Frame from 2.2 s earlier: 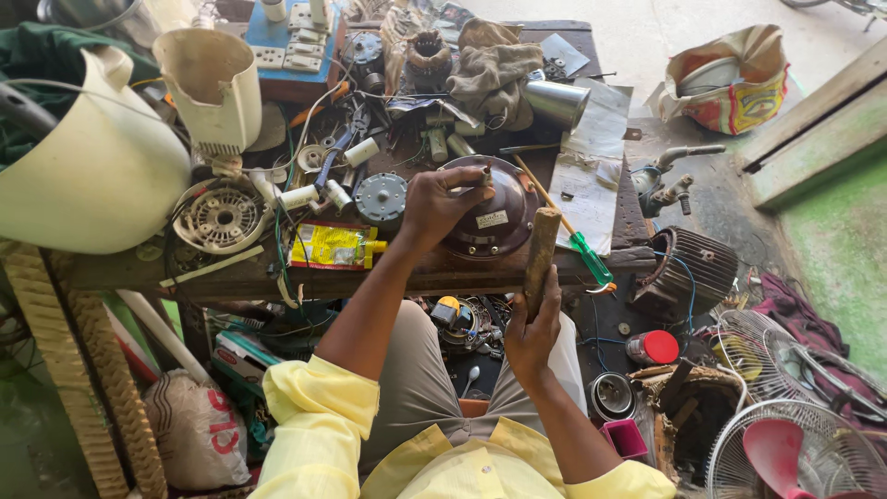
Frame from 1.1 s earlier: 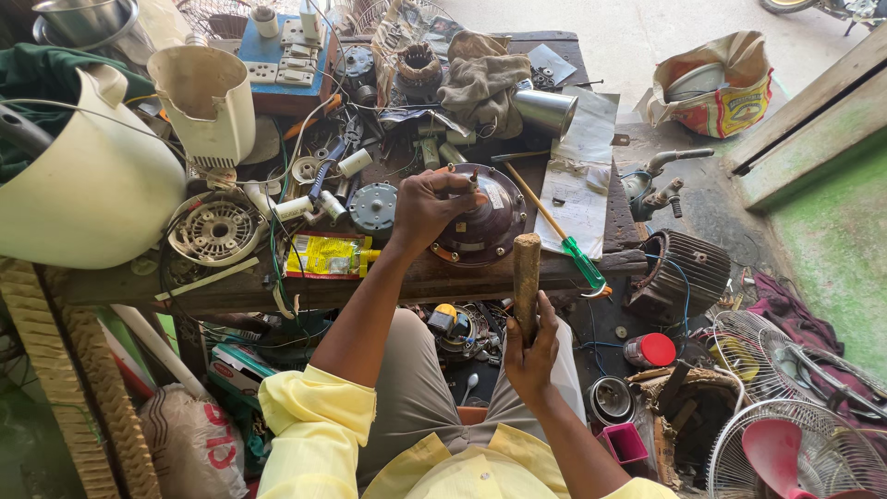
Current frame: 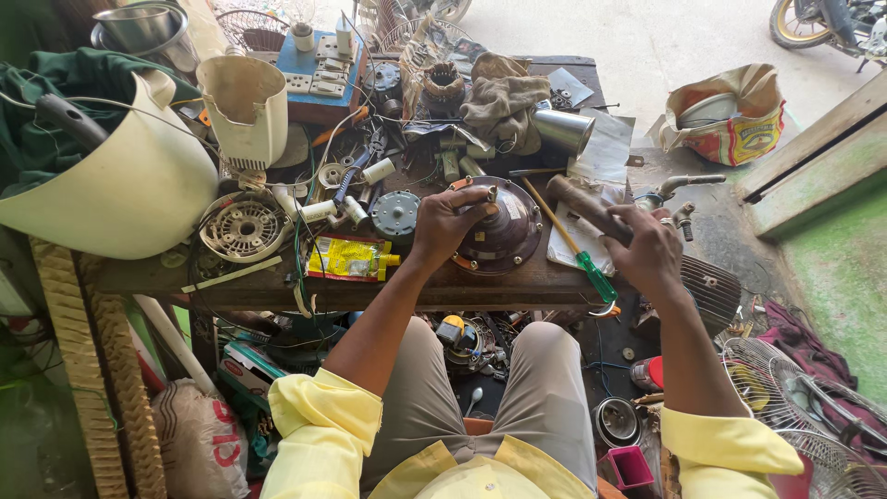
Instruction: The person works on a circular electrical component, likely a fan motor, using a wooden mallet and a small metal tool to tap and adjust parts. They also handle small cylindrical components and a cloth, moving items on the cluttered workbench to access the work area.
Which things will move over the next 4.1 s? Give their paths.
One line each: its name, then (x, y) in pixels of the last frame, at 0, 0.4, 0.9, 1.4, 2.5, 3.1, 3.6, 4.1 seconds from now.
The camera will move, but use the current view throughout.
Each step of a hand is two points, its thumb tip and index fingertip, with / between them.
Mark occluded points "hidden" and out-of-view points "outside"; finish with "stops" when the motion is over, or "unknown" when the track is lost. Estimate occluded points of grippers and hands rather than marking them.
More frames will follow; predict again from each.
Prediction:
left hand: (493, 209)/(489, 193) (500, 216)/(487, 204) (493, 211)/(496, 193) (498, 214)/(488, 203) (468, 203)/(464, 193) (463, 202)/(461, 194) stops
right hand: (604, 238)/(615, 206) (587, 241)/(597, 218) (559, 482)/(542, 469) (545, 494)/(530, 483) (496, 203)/(485, 192) (486, 204)/(477, 184) (481, 203)/(482, 184) (491, 201)/(483, 191)

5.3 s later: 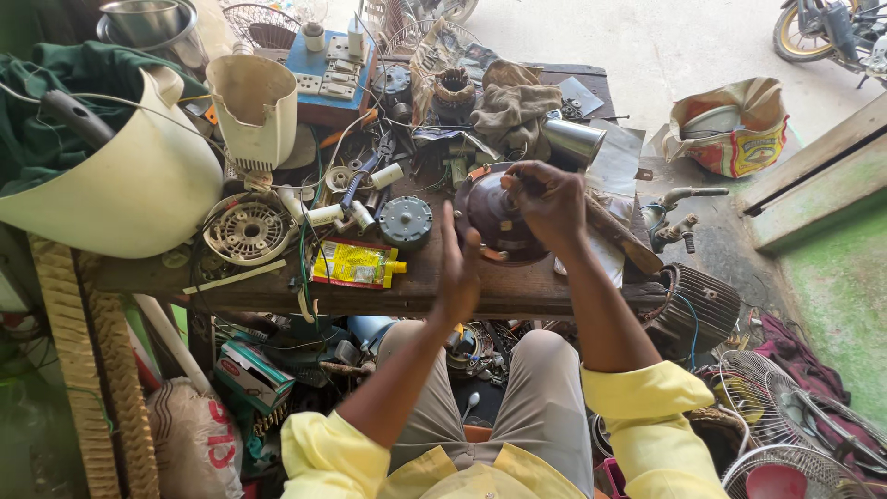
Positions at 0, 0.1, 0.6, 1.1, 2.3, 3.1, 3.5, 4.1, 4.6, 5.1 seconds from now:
dark maroon round fan motor: (502, 215) (509, 216) (498, 237) (495, 239) (497, 241) (498, 241) (497, 239) (493, 243) (509, 252) (519, 251)
thick wooden stick mallet: (618, 234) (618, 234) (618, 234) (618, 234) (618, 234) (618, 234) (618, 234) (618, 234) (601, 226) (603, 215)
left hand: (471, 233)/(445, 201) (503, 283)/(470, 236) (523, 323)/(458, 260) (518, 296)/(441, 240) (507, 290)/(428, 216) (548, 391)/(538, 319) (534, 368)/(529, 342) (504, 317)/(498, 299) (509, 230)/(510, 214) (541, 209)/(525, 190)
right hand: (505, 178)/(508, 170) (510, 177)/(515, 168) (502, 199)/(504, 192) (501, 205)/(503, 196) (503, 211)/(507, 200) (500, 213)/(506, 199) (500, 208)/(505, 197) (496, 212)/(501, 204) (578, 218)/(599, 196) (589, 226)/(603, 197)

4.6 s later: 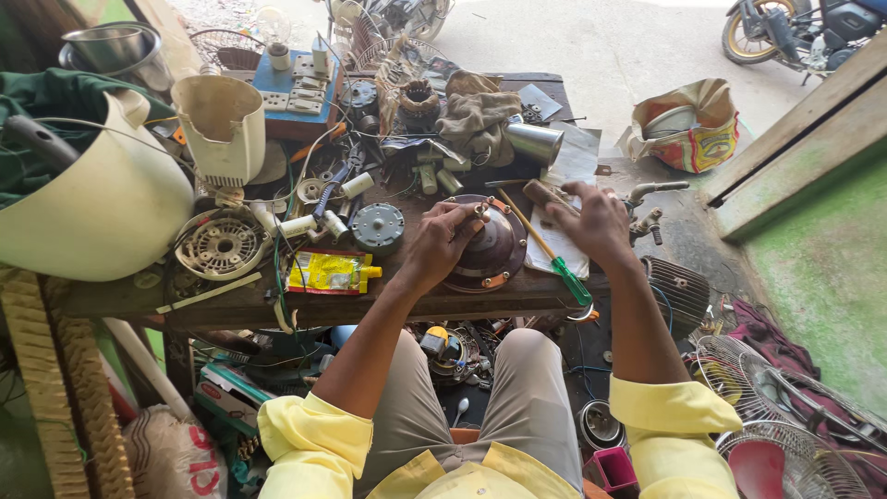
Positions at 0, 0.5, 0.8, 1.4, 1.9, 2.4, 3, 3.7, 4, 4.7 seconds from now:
dark maroon round fan motor: (484, 245) (492, 243) (482, 233) (479, 224) (457, 215) (458, 223) (463, 226) (462, 225) (462, 226) (470, 233)
thick wooden stick mallet: (565, 212) (566, 202) (560, 191) (553, 172) (603, 270) (576, 267) (637, 276) (620, 258) (576, 258) (542, 216)
left hand: (481, 225)/(481, 210) (508, 201)/(493, 185) (494, 158)/(499, 187) (495, 133)/(489, 173) (467, 120)/(458, 161) (469, 126)/(460, 168) (475, 134)/(467, 173) (475, 134)/(462, 175) (479, 136)/(461, 177) (484, 155)/(474, 193)
right hand: (548, 210)/(566, 188) (559, 217)/(570, 189) (548, 211)/(566, 185) (520, 200)/(514, 174) (553, 289)/(576, 255) (533, 278)/(555, 241) (569, 284)/(611, 263) (554, 271)/(593, 246) (530, 272)/(554, 238) (499, 198)/(491, 194)

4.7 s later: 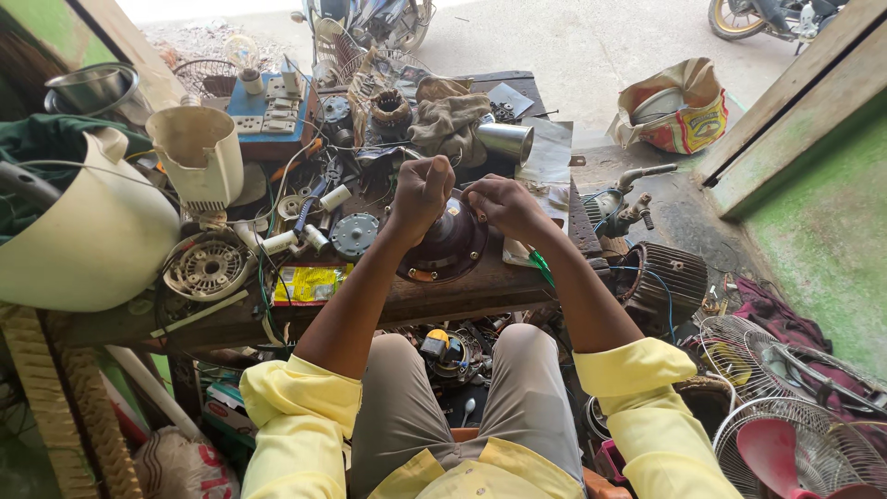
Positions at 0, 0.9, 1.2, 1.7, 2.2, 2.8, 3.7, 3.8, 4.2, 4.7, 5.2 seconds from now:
dark maroon round fan motor: (441, 236) (434, 238) (436, 240) (446, 247) (443, 248) (422, 236) stops
thick wooden stick mallet: (488, 212) (508, 223) (508, 223) (508, 223) (508, 223) (508, 223) (508, 223) (508, 223) (505, 218) (551, 280) (494, 295)
left hand: (444, 158)/(443, 196) (438, 143)/(434, 191) (441, 145)/(436, 193) (445, 153)/(441, 204) (444, 157)/(435, 207) (427, 145)/(422, 195) (415, 136)/(419, 189) stops
right hand: (471, 198)/(464, 196) (485, 287)/(480, 274) (489, 293)/(486, 280) (498, 237)/(489, 213) (494, 205)/(469, 189) (394, 410)/(385, 354) (421, 378)/(412, 336) (433, 364)/(428, 318) (511, 230)/(525, 196) (513, 293)/(522, 292) (462, 313)/(485, 291)

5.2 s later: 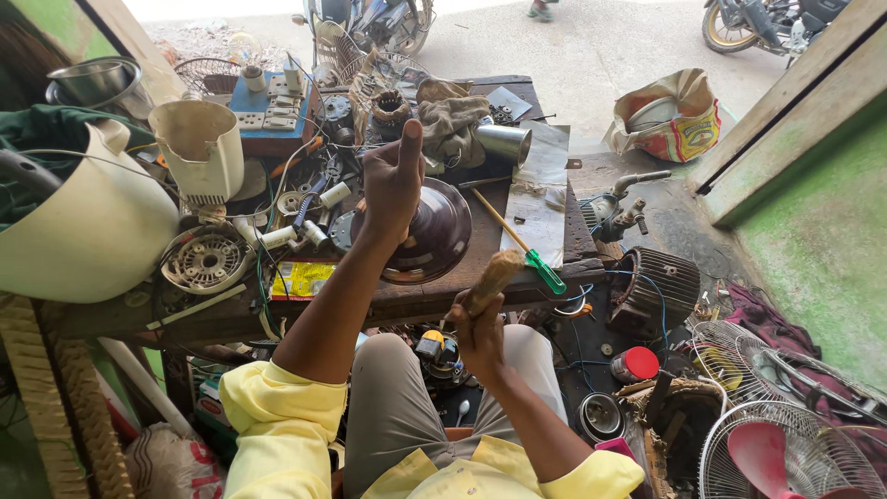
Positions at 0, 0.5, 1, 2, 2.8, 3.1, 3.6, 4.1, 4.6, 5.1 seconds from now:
dark maroon round fan motor: (421, 231) (426, 243) (432, 249) (443, 238) stops
thick wooden stick mallet: (489, 286) (534, 196) (518, 201) (523, 194) stops
left hand: (413, 127)/(413, 183) (422, 146)/(421, 198) (431, 162)/(428, 210) (464, 165)/(456, 193) (439, 219)/(430, 201) (447, 219)/(429, 206) (440, 224)/(435, 203) (446, 220)/(429, 211) stops
right hand: (457, 307)/(481, 286) (532, 218)/(551, 201) (523, 223)/(543, 202) (433, 286)/(476, 216) stops

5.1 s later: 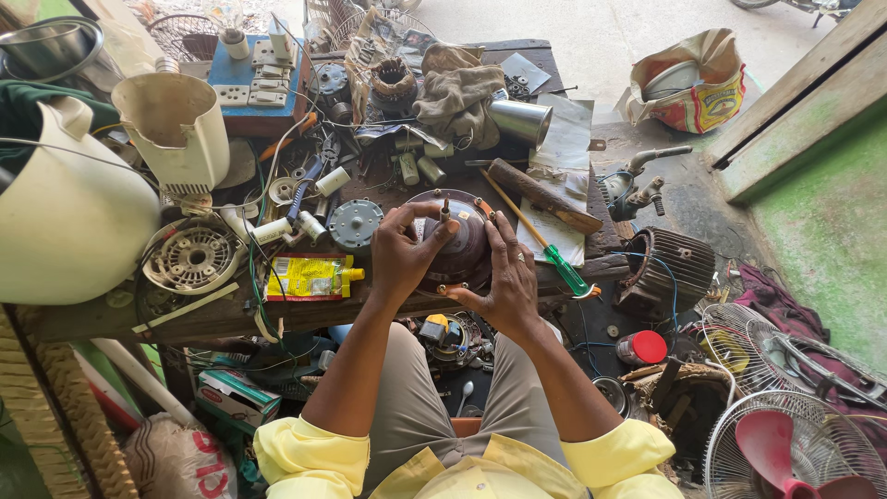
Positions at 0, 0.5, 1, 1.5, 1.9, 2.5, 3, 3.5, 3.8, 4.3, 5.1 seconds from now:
left hand: (455, 228)/(439, 210) (450, 226)/(441, 210) (454, 223)/(439, 218) (457, 206)/(447, 199) (439, 213)/(436, 206) (438, 208)/(432, 201) (446, 208)/(442, 201) (442, 208)/(436, 200) (448, 212)/(434, 186) (461, 217)/(446, 204) (375, 243)/(361, 221)

